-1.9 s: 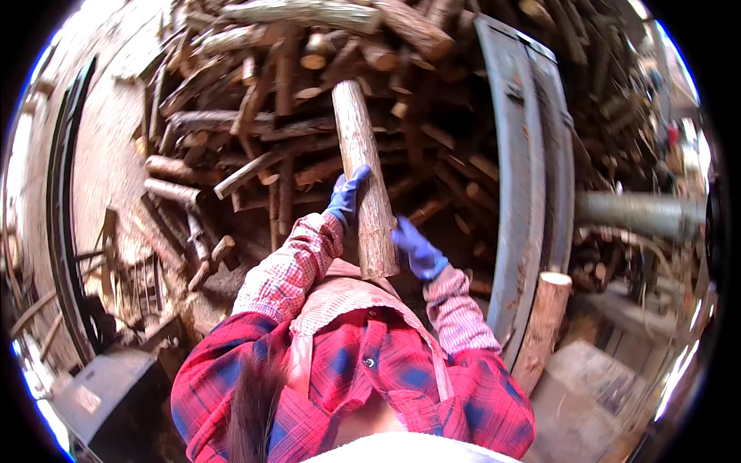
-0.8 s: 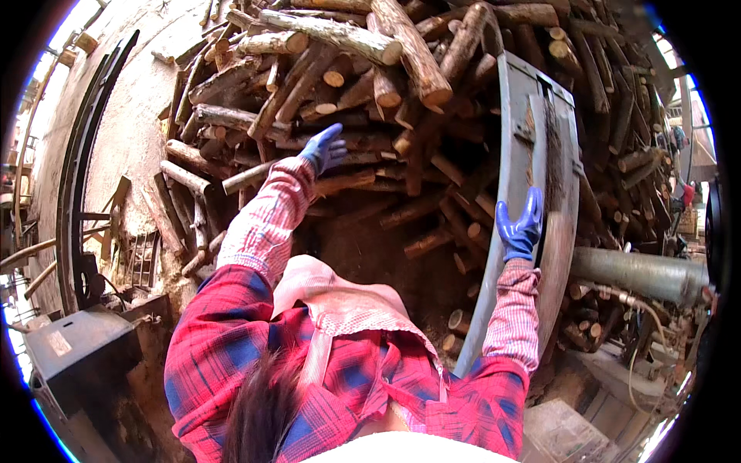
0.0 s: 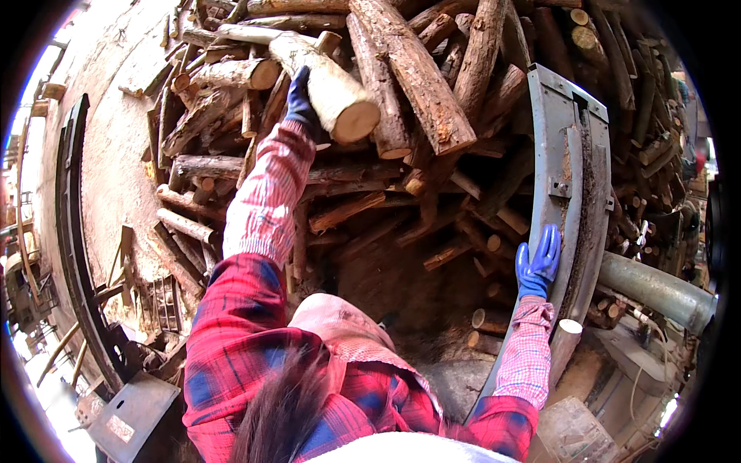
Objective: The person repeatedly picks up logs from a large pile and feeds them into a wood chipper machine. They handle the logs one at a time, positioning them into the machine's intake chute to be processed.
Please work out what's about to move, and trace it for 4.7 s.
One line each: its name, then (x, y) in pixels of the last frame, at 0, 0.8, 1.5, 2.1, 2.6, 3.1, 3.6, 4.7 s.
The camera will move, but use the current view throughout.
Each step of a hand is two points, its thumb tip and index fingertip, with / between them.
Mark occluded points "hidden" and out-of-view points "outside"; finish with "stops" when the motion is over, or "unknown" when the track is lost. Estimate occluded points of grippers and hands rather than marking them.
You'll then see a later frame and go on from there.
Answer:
thick pale grey log: (324, 84) (517, 243) (573, 252) (548, 338) stops
thick reddish log: (413, 72) (413, 72) (413, 72) (414, 75) (392, 147) (465, 346) (448, 365) (570, 346)
left hand: (306, 65)/(326, 65) (534, 311)/(549, 290) (371, 244)/(370, 241) (432, 69)/(378, 74) (380, 128)/(389, 130) (417, 363)/(420, 300) (452, 307)/(460, 299) (408, 311)/(392, 285)
right hand: (528, 245)/(549, 226) (530, 361)/(538, 319) (563, 324)/(597, 319) (525, 242)/(553, 222) (527, 235)/(554, 215) (527, 293)/(506, 265) (472, 337)/(471, 308) (562, 336)/(585, 315)

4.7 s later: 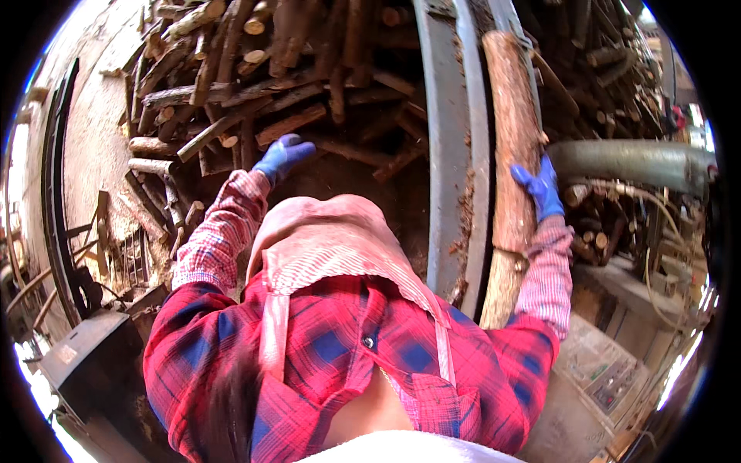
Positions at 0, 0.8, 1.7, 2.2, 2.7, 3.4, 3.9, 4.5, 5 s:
thick reddish log: (514, 141) (436, 19) (436, 19) (436, 19) (436, 19) hidden hidden hidden hidden
brown bark log: (357, 31) (357, 31) (356, 13) (428, 75) (508, 108) (494, 90) (494, 90) hidden hidden
slim reddish-brown log: hidden (338, 31) (338, 31) (338, 31) (338, 31) (343, 22) (335, 77) (521, 41) (504, 58)
left hand: (315, 143)/(305, 134) (336, 72)/(322, 68) outside outside (330, 109)/(324, 107) (353, 31)/(327, 24) (338, 73)/(345, 77) (479, 19)/outside (264, 177)/(254, 177)
right hand: (516, 168)/(539, 150) (437, 91)/(449, 62) (436, 92)/(447, 64) (421, 90)/(453, 59) (500, 150)/(532, 126) (433, 72)/(445, 50) (436, 77)/(448, 53) (500, 38)/(529, 32) (500, 108)/(532, 96)

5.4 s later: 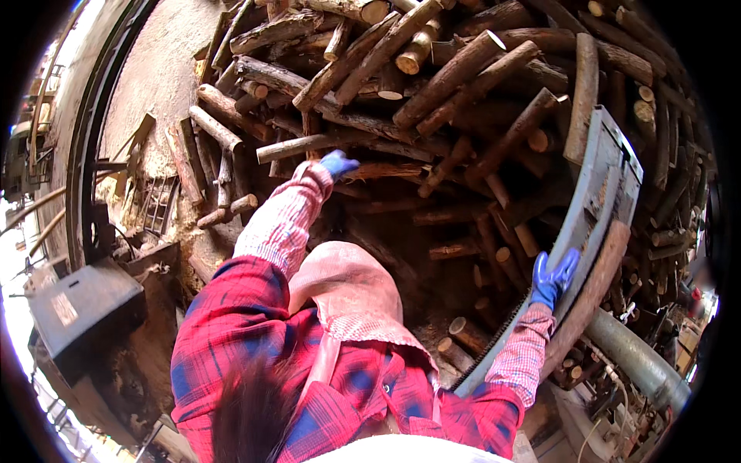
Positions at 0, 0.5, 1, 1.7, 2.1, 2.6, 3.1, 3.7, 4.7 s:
rough reddish-brown log: (345, 60) (351, 62) (330, 99) (504, 269) (631, 292) (605, 271) (583, 297) (583, 297) hidden
long dark brown log: (449, 79) (449, 79) (449, 79) (449, 79) (449, 79) (449, 79) (461, 75) (406, 136) (615, 235)
left hand: (361, 165)/(348, 165) (334, 90)/(318, 74) (327, 112)/(327, 110) (503, 271)/(511, 244) (534, 285)/(536, 254) (312, 222)/(306, 225) (445, 105)/(429, 76) (404, 132)/(405, 134) (377, 244)/(360, 217)
right hand: (549, 257)/(576, 253) (552, 271)/(575, 266) (553, 271)/(579, 268) (480, 271)/(522, 250) (601, 289)/(631, 291) (573, 275)/(602, 275) (548, 248)/(570, 240) (530, 242)/(562, 234) (587, 263)/(616, 254)

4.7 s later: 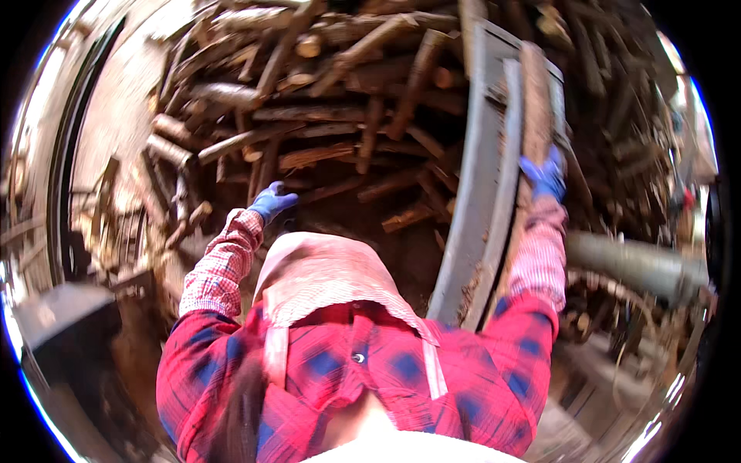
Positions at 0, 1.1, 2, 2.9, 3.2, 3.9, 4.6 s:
long dark brown log: (535, 122) (527, 149) hidden hidden hidden hidden hidden
long slim brown log: (287, 46) (280, 65) (523, 89) (522, 105) stops
knobby tan log: (361, 52) (361, 52) (361, 52) (361, 52) (374, 43) (337, 97) (563, 225)
left hand: (298, 198)/(284, 183) (295, 78)/(291, 77) (463, 152)/(468, 117) (289, 173)/(282, 169) (345, 88)/(334, 80) (338, 110)/(356, 94) (501, 252)/(507, 236)
right hand: (522, 163)/(553, 148) (485, 158)/(507, 140) (494, 108)/(525, 97) (493, 141)/(519, 127) (469, 158)/(492, 139) (436, 136)/(468, 124) (546, 219)/(576, 207)

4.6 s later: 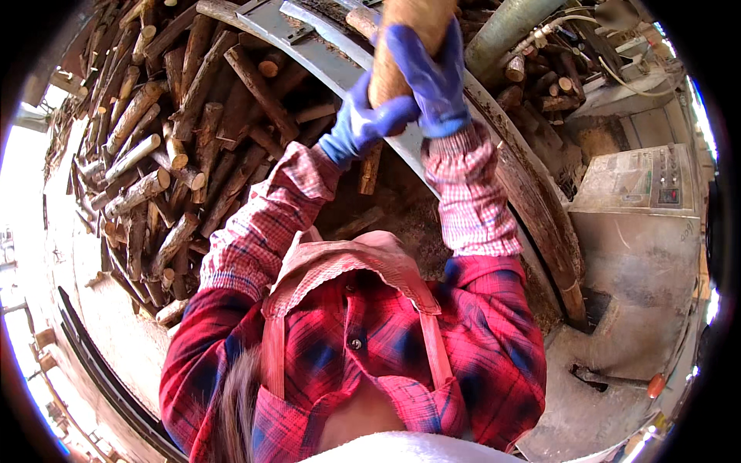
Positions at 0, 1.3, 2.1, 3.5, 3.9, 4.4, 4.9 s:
knobby tan log: (408, 41) outside (370, 40) (370, 40) hidden hidden hidden
dark reddish log: (261, 93) (261, 93) (261, 93) (227, 120) outside (353, 24) hidden
left hand: (408, 107)/(404, 96) (326, 51)/(294, 22) (248, 221)/(252, 224) (229, 132)/(247, 122) (290, 52)/(287, 35) (295, 226)/(292, 226) (310, 281)/(307, 287)
right hand: (390, 52)/(408, 22) outside (323, 83)/(320, 60) (255, 174)/(264, 137) outside (380, 49)/(394, 23) (338, 264)/(346, 255)

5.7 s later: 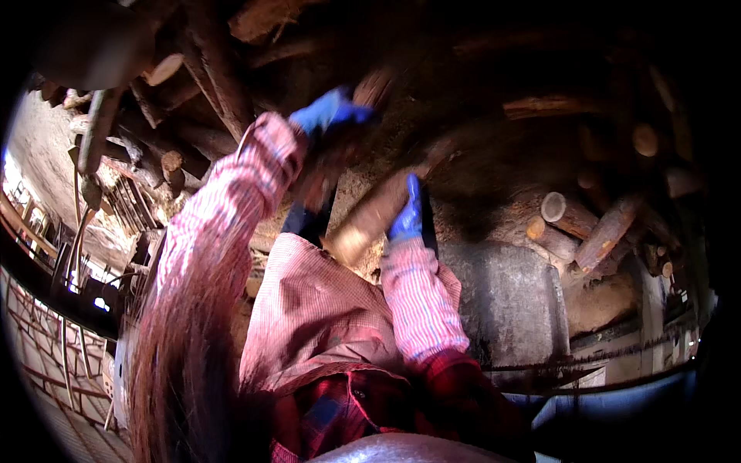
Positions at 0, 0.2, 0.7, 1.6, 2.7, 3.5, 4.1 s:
light brown log with torn bark: (382, 206) (404, 209) (415, 349) hidden hidden hidden hidden
reddish streaked log: (342, 139) (343, 214) (312, 445) hidden hidden hidden hidden
left hand: (372, 116)/(371, 107) (359, 157)/(370, 157) (320, 325)/(338, 321) unknown
right hand: (418, 179)/(401, 167) (431, 187)/(404, 195) (413, 400)/(400, 347) unknown

